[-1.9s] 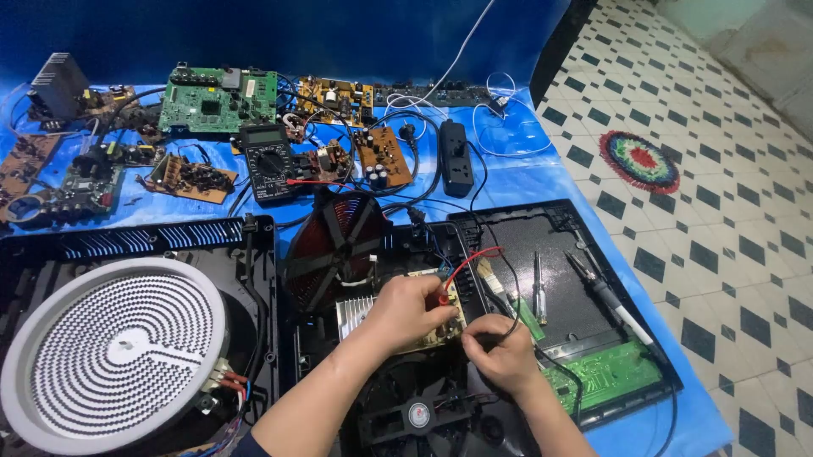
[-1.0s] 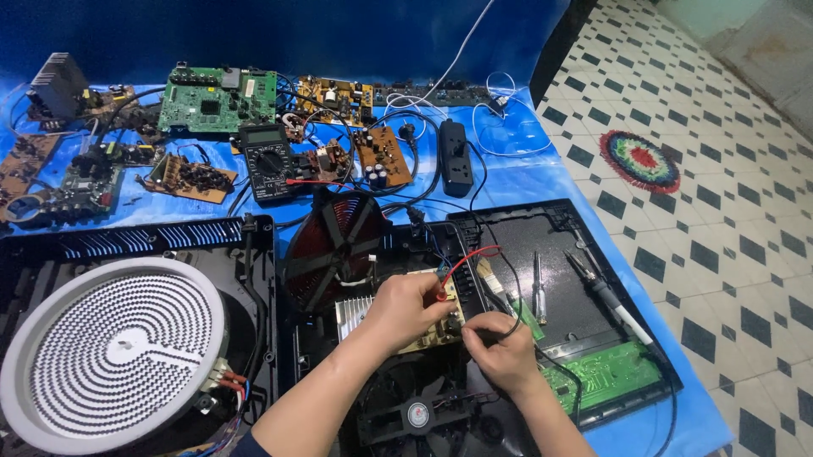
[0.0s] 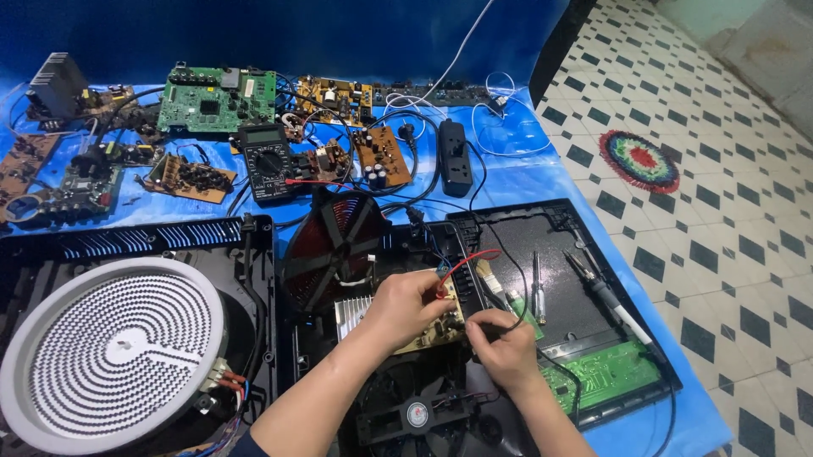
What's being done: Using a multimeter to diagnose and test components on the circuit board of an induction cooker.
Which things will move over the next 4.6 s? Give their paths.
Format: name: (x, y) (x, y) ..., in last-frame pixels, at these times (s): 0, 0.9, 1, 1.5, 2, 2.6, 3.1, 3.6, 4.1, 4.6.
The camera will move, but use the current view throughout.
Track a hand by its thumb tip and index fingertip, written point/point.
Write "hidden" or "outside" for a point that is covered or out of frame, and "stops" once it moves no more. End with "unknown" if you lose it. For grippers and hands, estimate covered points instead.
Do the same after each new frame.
right hand: (471, 323)/(468, 325) (471, 324)/(469, 329) (471, 325)/(469, 330) (472, 325)/(470, 330) (473, 324)/(469, 330) (457, 337)/(459, 330) (456, 336)/(459, 333) (454, 340)/(458, 332) stops

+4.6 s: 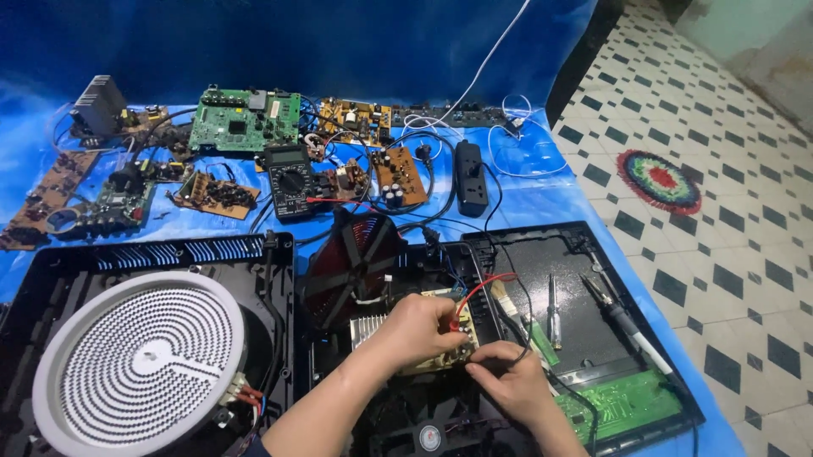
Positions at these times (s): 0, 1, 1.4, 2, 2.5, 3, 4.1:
red multimeter probe: (453, 321) (443, 293) (437, 282) (441, 279) (446, 285) (449, 278) (434, 285)
black multimeter probe: (492, 364) (504, 333) (465, 284) (472, 292) (475, 292) (480, 286) (495, 322)
left hand: (464, 338)/(443, 336) (458, 304)/(453, 295) (447, 288)/(451, 277) (449, 286)/(452, 265) (457, 290)/(452, 271) (455, 287)/(454, 275) (449, 292)/(432, 300)
right hand: (468, 366)/(473, 360) (491, 332)/(486, 334) (448, 289)/(437, 278) (456, 296)/(449, 284) (441, 304)/(441, 312) (454, 303)/(455, 300) (468, 327)/(473, 326)

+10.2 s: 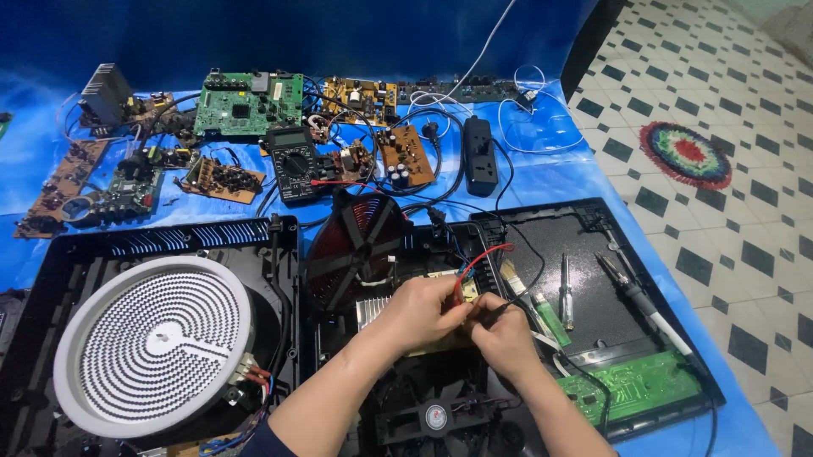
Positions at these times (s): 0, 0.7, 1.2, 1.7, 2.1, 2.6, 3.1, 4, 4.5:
red multimeter probe: (457, 292) (448, 284) (453, 290) (446, 282) (441, 280) (445, 277) (444, 277) (429, 262) (437, 263)
black multimeter probe: (493, 314) (492, 317) (489, 318) (486, 328) (484, 327) (479, 327) (472, 332) (476, 325) (493, 280)
left hand: (468, 307)/(451, 312) (457, 296)/(440, 302) (460, 302)/(444, 307) (452, 295)/(438, 301) (448, 293)/(434, 297) (444, 290)/(433, 293) (439, 287)/(430, 292) (435, 269)/(423, 278) (437, 273)/(437, 268)
right hand: (469, 323)/(468, 321) (459, 326)/(463, 325) (459, 328)/(460, 329) (458, 335)/(458, 335) (455, 333)/(458, 329) (454, 335)/(453, 328) (451, 341)/(439, 335) (450, 327)/(448, 318) (470, 285)/(468, 281)

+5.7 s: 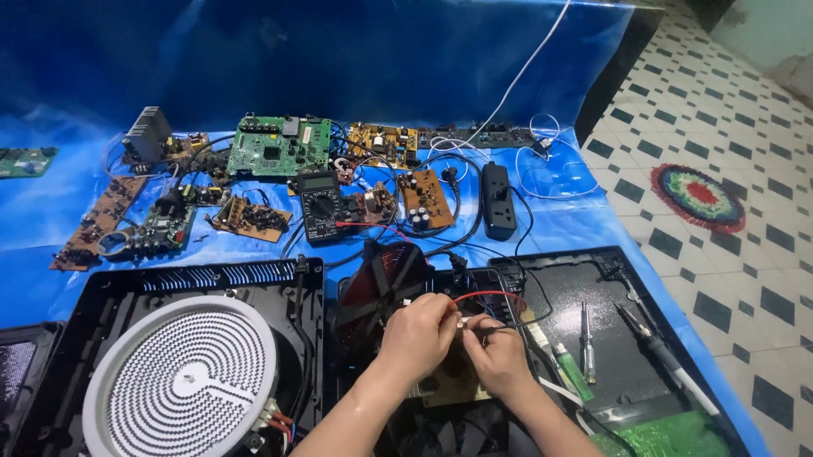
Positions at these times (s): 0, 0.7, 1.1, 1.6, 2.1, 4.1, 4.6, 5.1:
red multimeter probe: (453, 303) (460, 313) (477, 328) (470, 336) (473, 337) (470, 349) (468, 348) (455, 352)
black multimeter probe: (488, 331) (484, 340) (490, 342) (481, 346) (485, 346) (484, 355) (484, 355) (477, 355)
left hand: (453, 314)/(446, 320) (459, 322)/(456, 319) (480, 332)/(469, 329) unknown
right hand: (468, 332)/(463, 335) (461, 342)/(457, 335) (453, 344)/(450, 339) (453, 343)/(449, 337) (454, 344)/(451, 337) (454, 354)/(449, 342) (457, 349)/(452, 344) (456, 351)/(449, 353)

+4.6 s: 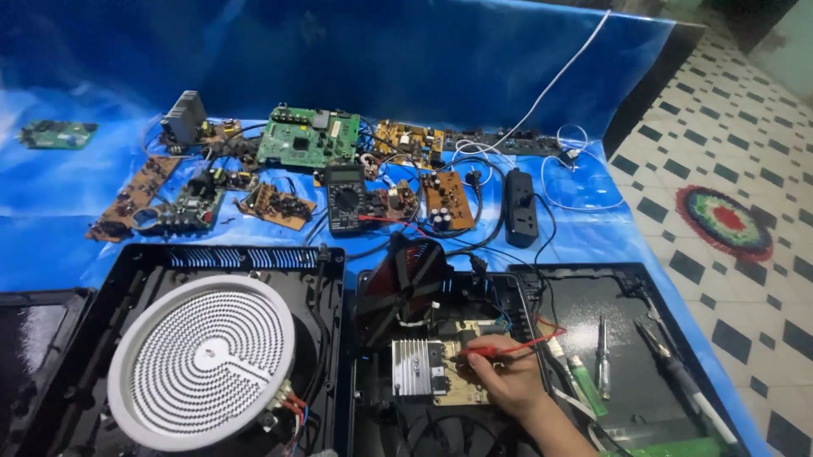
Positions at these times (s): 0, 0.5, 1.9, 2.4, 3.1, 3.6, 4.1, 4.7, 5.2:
red multimeter probe: (486, 353) (472, 356) (478, 358) (476, 359) (478, 357) (478, 358) (486, 349) (495, 349) (466, 324)
black multimeter probe: (502, 362) (495, 361) (506, 362) (504, 362) (508, 360) (506, 360) (513, 357) (516, 354) (521, 341)
right hand: (475, 353)/(470, 348) (474, 356)/(466, 357) (477, 360)/(468, 356) (476, 360)/(468, 356) (478, 359)/(469, 355) (475, 359)/(467, 357) (480, 358)/(491, 360) (484, 356)/(479, 356) (498, 334)/(490, 337)

